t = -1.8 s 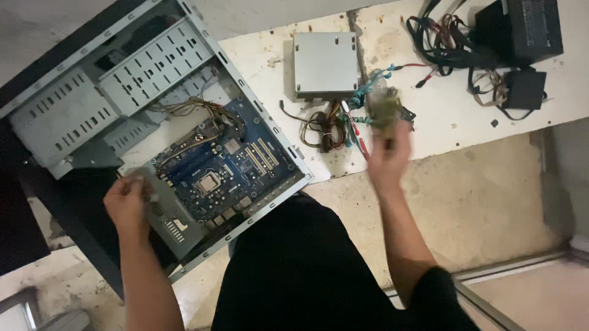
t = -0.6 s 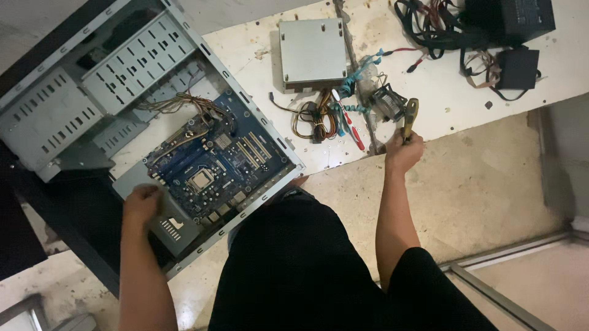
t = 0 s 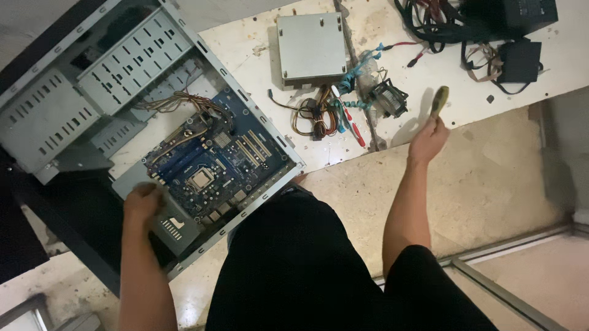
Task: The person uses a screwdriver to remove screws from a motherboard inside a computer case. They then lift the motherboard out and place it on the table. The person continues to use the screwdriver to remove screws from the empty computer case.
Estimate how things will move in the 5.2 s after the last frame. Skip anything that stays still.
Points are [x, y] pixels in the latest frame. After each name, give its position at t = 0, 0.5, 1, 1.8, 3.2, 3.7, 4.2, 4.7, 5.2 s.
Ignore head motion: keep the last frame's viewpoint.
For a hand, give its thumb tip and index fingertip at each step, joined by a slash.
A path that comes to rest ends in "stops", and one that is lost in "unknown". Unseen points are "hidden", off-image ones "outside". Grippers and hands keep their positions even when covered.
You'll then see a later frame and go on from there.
yellow-handled screwdriver: [434, 114] [423, 100] [417, 103] [417, 109] stops
blue motherboard: [217, 162] [213, 162] [209, 159] [202, 160] [13, 231] [216, 142] [348, 95] [429, 46] [330, 51]
left hand: [160, 190]/[157, 187] [169, 184]/[173, 184] [159, 175]/[163, 178] [157, 167]/[150, 154] outside [136, 162]/[123, 143] [145, 148]/[143, 126] [142, 194]/[137, 183] [159, 186]/[158, 177]
right hand: [431, 118]/[433, 113] [417, 104]/[423, 95] [426, 84]/[434, 70] [365, 84]/[368, 68] [280, 104]/[264, 90] [316, 131]/[300, 109] [406, 127]/[409, 128] [446, 101]/[451, 96] [351, 94]/[363, 93]

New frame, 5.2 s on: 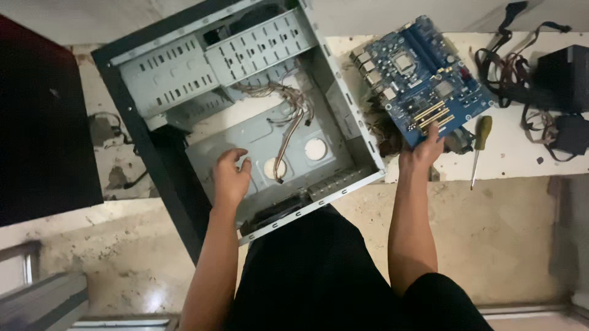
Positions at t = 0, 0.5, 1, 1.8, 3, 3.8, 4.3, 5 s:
blue motherboard: [421, 81] [416, 84] [410, 85] stops
red and white toothbrush: [421, 153] [421, 153] [421, 153] [423, 155] [495, 193] [360, 156] [322, 122] [320, 139]
bundle of thin multicolored case wires: [285, 93] [285, 93] [285, 93] [285, 93] [279, 96] [247, 94] [239, 85] [247, 87]
left hand: [246, 159]/[244, 151] [260, 166]/[260, 159] [258, 170]/[257, 161] [247, 176]/[242, 171] [282, 181]/[285, 162] [232, 123]/[231, 121] [225, 113]/[224, 94] [231, 114]/[228, 98]
right hand: [432, 121]/[438, 124] [432, 134]/[430, 138] [441, 171]/[437, 165] [408, 164]/[422, 155] [501, 199]/[500, 206] [398, 183]/[394, 175] [326, 135]/[330, 119] [318, 165]/[330, 155]

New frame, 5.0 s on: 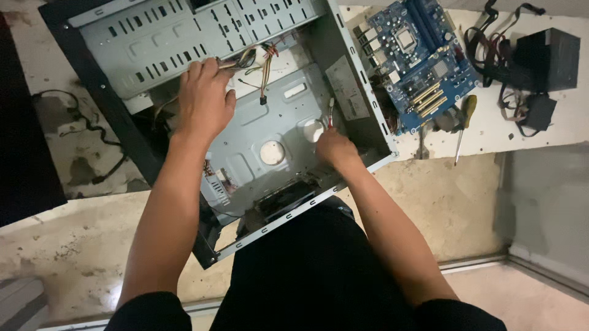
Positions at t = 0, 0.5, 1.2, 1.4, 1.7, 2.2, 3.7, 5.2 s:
red and white toothbrush: [330, 120] [331, 118] [328, 100] [333, 109] [330, 111] [329, 107] [334, 111] [326, 98]
left hand: [234, 91]/[229, 72] [227, 85]/[227, 70] [226, 84]/[224, 69] [229, 87]/[226, 69] [224, 88]/[225, 81] [228, 93]/[224, 86] stops
right hand: [325, 147]/[334, 135] [335, 141]/[337, 129] [331, 129]/[331, 108] [334, 136]/[336, 121] [333, 135]/[337, 137] [328, 130]/[334, 131] [335, 130]/[339, 137] [328, 127]/[332, 126]

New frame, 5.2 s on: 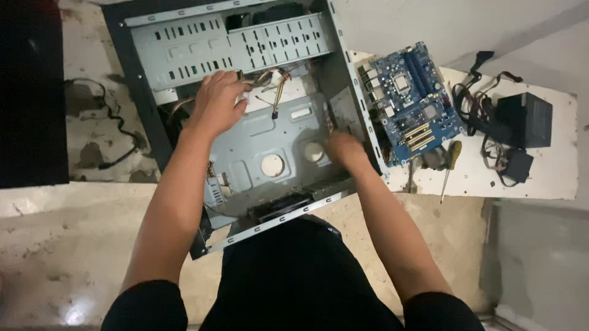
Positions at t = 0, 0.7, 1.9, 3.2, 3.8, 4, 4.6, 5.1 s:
red and white toothbrush: [329, 125] [332, 129] [308, 123] [261, 161] stops
right hand: [328, 150]/[331, 151] [339, 147]/[338, 153] [315, 141]/[315, 138] [279, 113]/[282, 116] [278, 118]/[285, 110] [282, 112]/[286, 112] [294, 106]/[296, 97] [315, 105]/[319, 109]

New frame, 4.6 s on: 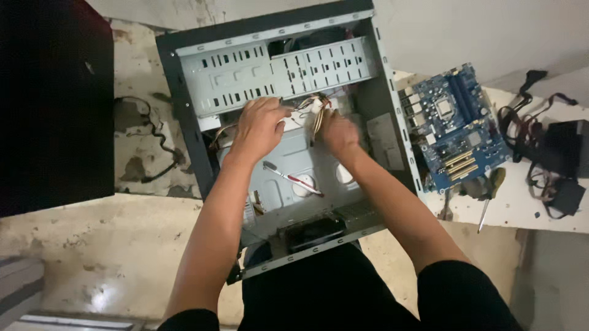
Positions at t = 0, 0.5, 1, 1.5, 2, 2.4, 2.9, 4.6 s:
bundle of thin multicolored case wires: [306, 104] [307, 104] [307, 105] [306, 104] [306, 104] [306, 104] [307, 104] [305, 124]
left hand: [283, 125]/[287, 121] [283, 124]/[285, 121] [284, 124]/[284, 122] [282, 123]/[288, 119] [284, 123]/[285, 118] [283, 124]/[287, 120] [283, 123]/[284, 121] [237, 142]/[240, 135]
right hand: [329, 124]/[331, 114] [349, 122]/[353, 127] [357, 134]/[362, 139] [351, 127]/[357, 126] [327, 156]/[316, 148] [319, 155]/[325, 156] [298, 180]/[303, 182] [300, 171]/[293, 169]

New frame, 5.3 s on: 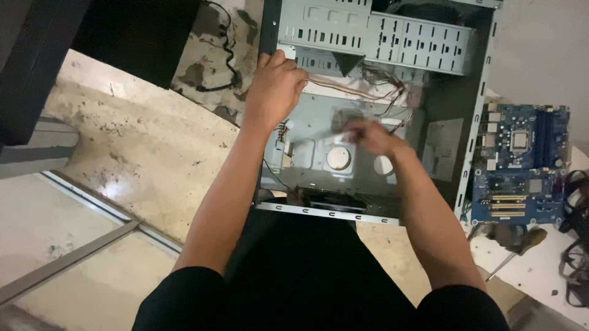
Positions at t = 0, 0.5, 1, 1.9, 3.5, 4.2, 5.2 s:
red and white toothbrush: [327, 137] [345, 125] [353, 124] [348, 102] [345, 128] [381, 106] [381, 116]
bundle of thin multicolored case wires: [364, 92] [366, 87] [364, 96] [365, 94] [374, 91] [373, 93] [384, 94]
right hand: [351, 133]/[345, 129] [366, 131]/[361, 130] [352, 134]/[341, 127] [360, 111]/[359, 115] [367, 128]/[361, 125] [373, 122]/[371, 122] [391, 118]/[395, 113]

